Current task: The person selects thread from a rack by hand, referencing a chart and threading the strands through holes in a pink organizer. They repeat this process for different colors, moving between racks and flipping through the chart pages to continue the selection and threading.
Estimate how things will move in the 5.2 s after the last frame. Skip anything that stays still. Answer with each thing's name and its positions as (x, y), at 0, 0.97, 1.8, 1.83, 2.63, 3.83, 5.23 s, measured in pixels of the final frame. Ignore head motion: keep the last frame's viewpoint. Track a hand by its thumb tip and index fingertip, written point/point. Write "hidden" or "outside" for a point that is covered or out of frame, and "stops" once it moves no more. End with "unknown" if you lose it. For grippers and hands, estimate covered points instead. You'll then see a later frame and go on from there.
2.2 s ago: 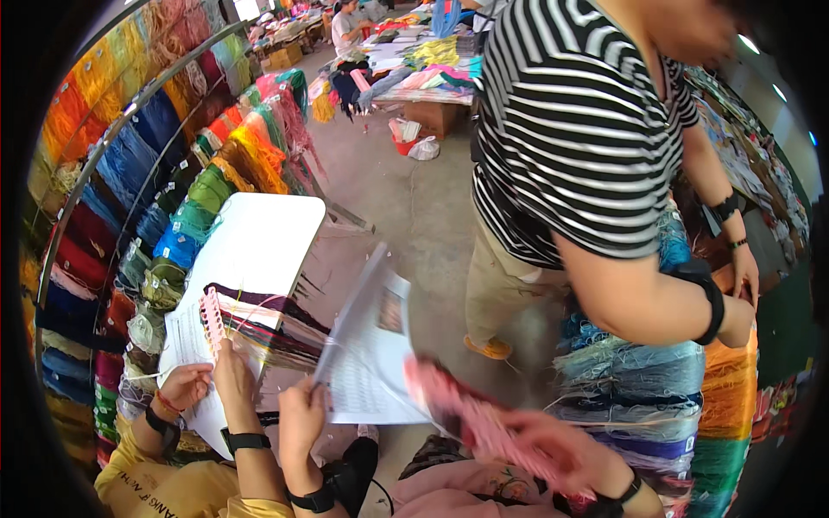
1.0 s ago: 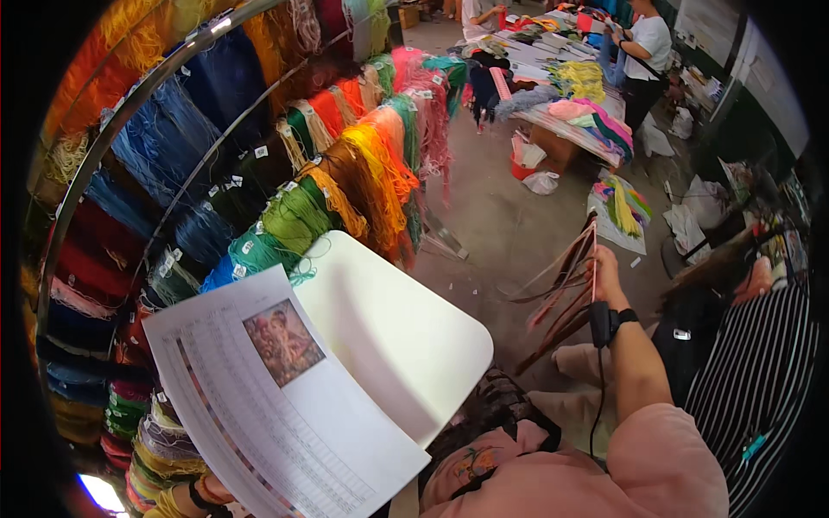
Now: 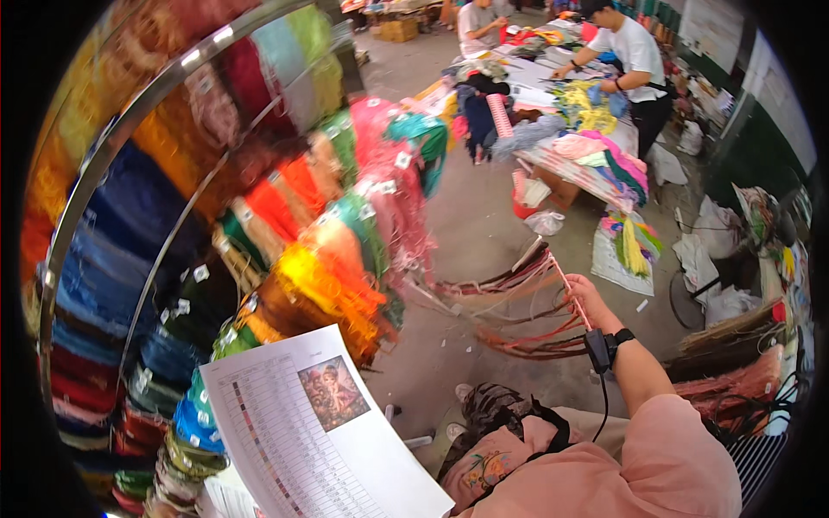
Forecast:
printed color chart sheet: (315, 434) (553, 190) (549, 167) (552, 170) hidden hidden (565, 149)
pink thread organizer with strands: (567, 285) (656, 294) (593, 157) (598, 159) hidden hidden (593, 164)
left hand: outside (538, 178)/(538, 179) (543, 162)/(538, 163) (541, 162)/(536, 161) (708, 233)/(710, 239) (749, 373)/(748, 380) (643, 199)/(639, 200)
right hand: (571, 290)/(564, 278) (658, 292)/(668, 281) (599, 165)/(605, 157) (603, 167)/(608, 159) (720, 374)/(718, 376) (747, 403)/(745, 407) (684, 229)/(685, 225)

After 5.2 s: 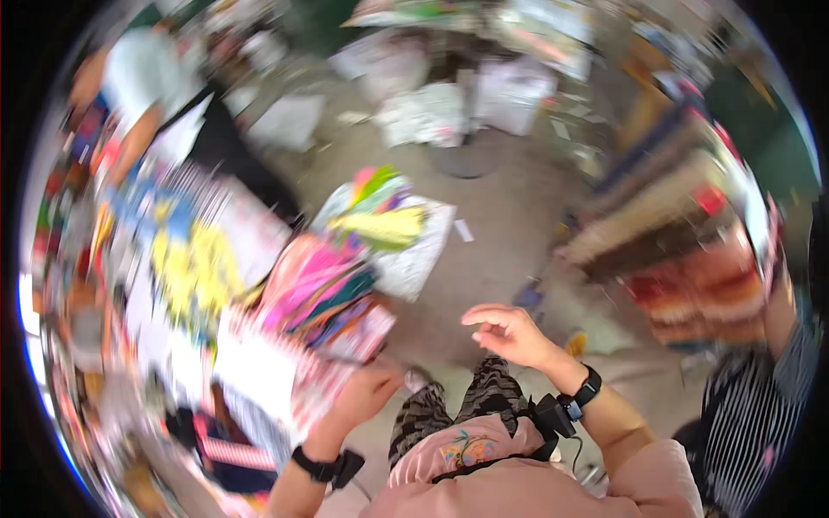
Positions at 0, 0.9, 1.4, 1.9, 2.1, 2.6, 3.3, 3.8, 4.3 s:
pink thread organizer with strands: (285, 347) (285, 347) (285, 347) (280, 336) (277, 337) (269, 335) (267, 337) (290, 326) (280, 330)
peach thread strand: hidden (189, 204) (219, 204) (254, 309) (252, 309) (235, 345) (222, 386) stops
left hand: (396, 384)/(393, 383) (255, 362)/(262, 361) (280, 361)/(284, 360) (273, 351)/(277, 348) (270, 349)/(274, 343) (257, 360)/(260, 357) (201, 449)/(207, 446) (278, 410)/(280, 407) (282, 404)/(285, 397)
right hand: (486, 331)/(476, 321) (139, 121)/(138, 128) (231, 243)/(230, 242) (272, 338)/(268, 331) (268, 338)/(263, 331) (268, 338)/(265, 331) (272, 349)/(263, 334) (318, 356)/(318, 341) (308, 356)/(311, 343)

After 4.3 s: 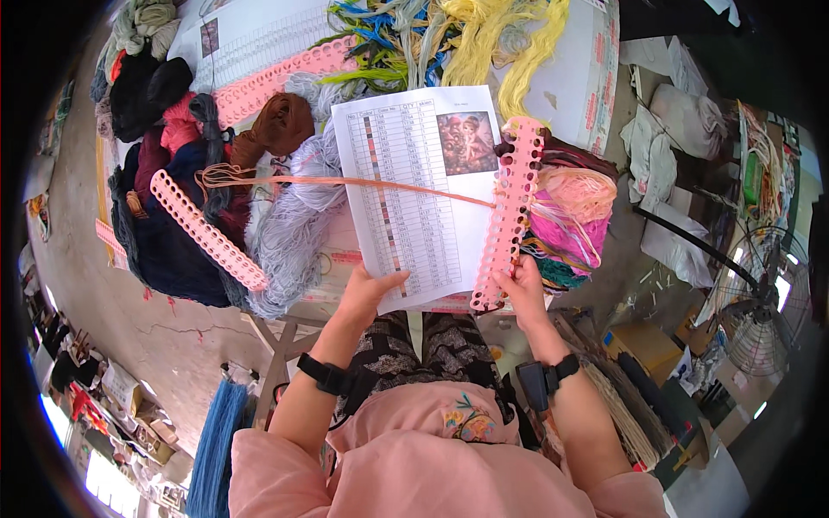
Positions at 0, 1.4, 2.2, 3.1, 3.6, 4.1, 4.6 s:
printed color chart sheet: (417, 194) (431, 176) stops
pink thread organizer with strands: (509, 214) (536, 221) stops
dark gray thread strand: hidden hidden hidden (675, 435) (654, 394) (697, 403) hidden
left hand: (404, 276)/(403, 258) (333, 240)/(339, 219) (664, 382)/(663, 375) (682, 429)/(681, 429) (635, 383)/(633, 377) (681, 381)/(674, 378) (448, 270)/(448, 264)
right hand: (497, 273)/(506, 258) (549, 303)/(556, 292) (649, 458)/(651, 460) (649, 453)/(651, 456) (654, 420)/(662, 417) (711, 431)/(706, 428) (774, 306)/(775, 297)

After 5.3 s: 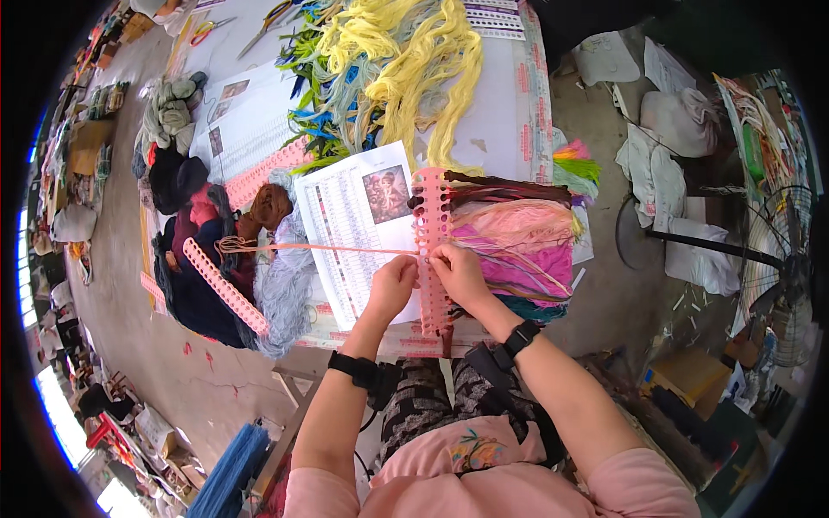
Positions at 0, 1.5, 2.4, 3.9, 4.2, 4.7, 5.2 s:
printed color chart sheet: (359, 233) (359, 233) (201, 346) (112, 408) (109, 410) (125, 450) (157, 492)
pink thread organizer with strands: (431, 251) (432, 251) (599, 272) (77, 334) (84, 323) (110, 423) hidden
peach thread strand: (330, 247) (330, 247) (284, 332) (111, 333) (112, 327) hidden hidden
dark gray thread strand: hidden (346, 281) (328, 347) hidden hidden hidden hidden
left hand: (413, 267)/(416, 263) (285, 319)/(281, 312) (248, 409)/(257, 403) (137, 424)/(138, 419) (128, 421)/(129, 417) (132, 449)/(133, 446) (159, 487)/(160, 486)
right hand: (433, 258)/(435, 256) (453, 293)/(456, 279) (607, 337)/(624, 288) (80, 327)/(80, 326) (87, 319)/(88, 318) (105, 411)/(107, 410) (141, 475)/(143, 476)

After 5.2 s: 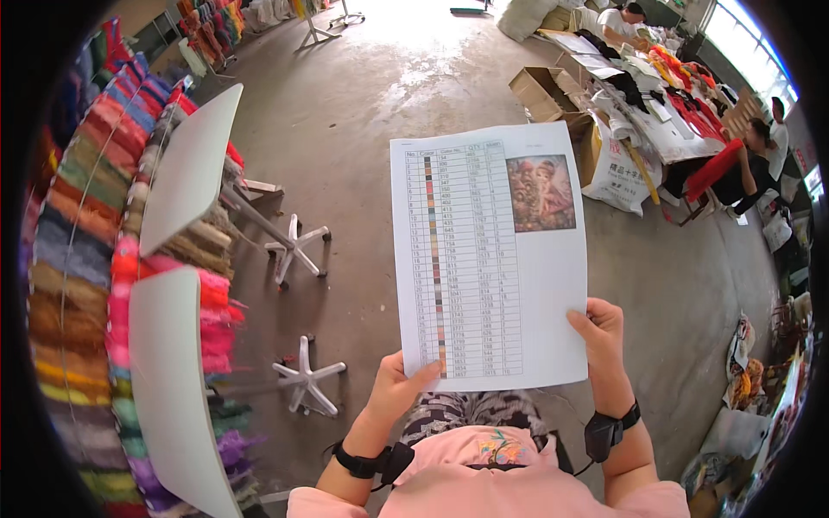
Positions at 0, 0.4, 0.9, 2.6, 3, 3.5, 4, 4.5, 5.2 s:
printed color chart sheet: (490, 259) (399, 97) (338, 53) (135, 140) (99, 194) (84, 222) (78, 225) (74, 220) (71, 239)
pink thread organizer with strands: hidden hidden hidden (158, 113) (121, 149) (87, 189) (49, 232) (42, 299) (65, 297)
left hand: (436, 367)/(443, 352) (390, 150)/(391, 146) (335, 75)/(337, 82) (145, 131)/(145, 135) (108, 176)/(106, 181) (89, 199)/(88, 205) (81, 206)/(81, 210) (74, 206)/(76, 204) (73, 229)/(77, 227)
right hand: (569, 316)/(564, 311) (466, 105)/(462, 106) (375, 47)/(376, 47) (167, 105)/(166, 106) (128, 138)/(127, 141) (92, 176)/(90, 181) (51, 231)/(50, 234) (44, 293)/(43, 295) (65, 293)/(64, 294)

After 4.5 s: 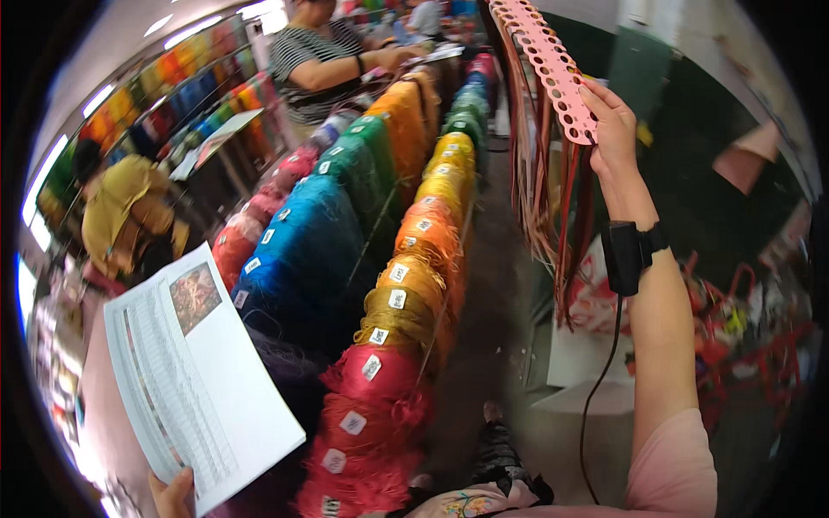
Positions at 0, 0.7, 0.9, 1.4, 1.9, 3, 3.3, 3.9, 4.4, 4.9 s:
printed color chart sheet: (194, 382) (264, 357) (257, 355) stops
pink thread organizer with strands: (547, 67) (385, 175) (397, 183) (397, 183) (397, 183) (385, 196) (392, 186) (388, 191) (389, 191) (382, 172)
golden yellow thread strand: hidden hidden (401, 280) (409, 167) hidden hidden (372, 246) (317, 259) (306, 279) (306, 279)
left hand: (182, 472)/(170, 445) (304, 467)/(280, 453) (317, 481)/(267, 473) (433, 396)/(426, 382) (463, 280)/(460, 270) (387, 208)/(392, 210) (388, 196)/(389, 191) (142, 358)/(156, 356) (303, 484)/(286, 479) (293, 452)/(268, 457)
right hand: (578, 93)/(574, 83) (432, 205)/(427, 195) (413, 263)/(411, 259) (447, 79)/(439, 88) (473, 4)/(470, 3) (390, 204)/(389, 204) (401, 195)/(396, 191) (405, 211)/(392, 191) (420, 210)/(406, 194) (422, 203)/(406, 186)

